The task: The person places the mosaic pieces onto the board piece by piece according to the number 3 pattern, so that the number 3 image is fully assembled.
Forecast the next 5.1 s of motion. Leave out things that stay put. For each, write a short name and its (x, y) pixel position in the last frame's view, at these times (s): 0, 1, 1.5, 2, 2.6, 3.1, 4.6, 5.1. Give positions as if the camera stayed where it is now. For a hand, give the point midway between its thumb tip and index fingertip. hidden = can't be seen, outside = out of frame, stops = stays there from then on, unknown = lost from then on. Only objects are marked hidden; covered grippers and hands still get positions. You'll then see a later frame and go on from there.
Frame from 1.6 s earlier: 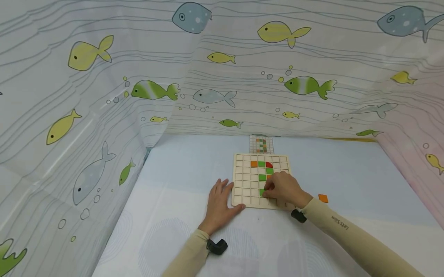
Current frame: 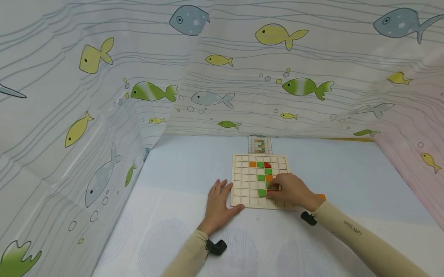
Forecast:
orange square mosaic tile: (323, 197) (323, 197) (323, 197) (321, 196) (320, 196) (321, 197) (317, 191) (302, 183)
right hand: (265, 194) (317, 196) (321, 201) (319, 199) (319, 198) (320, 198) (317, 191) (303, 184)

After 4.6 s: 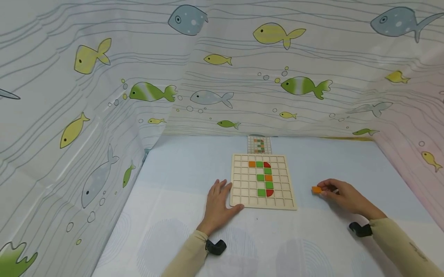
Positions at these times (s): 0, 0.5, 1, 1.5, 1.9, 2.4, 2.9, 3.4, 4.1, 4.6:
orange square mosaic tile: (316, 190) (302, 182) (287, 181) (276, 179) (270, 180) (262, 182) (257, 187) (253, 190) (253, 191) hidden
right hand: (317, 191) (302, 183) (287, 182) (276, 181) (270, 182) (262, 183) (255, 188) (252, 192) (251, 194) unknown

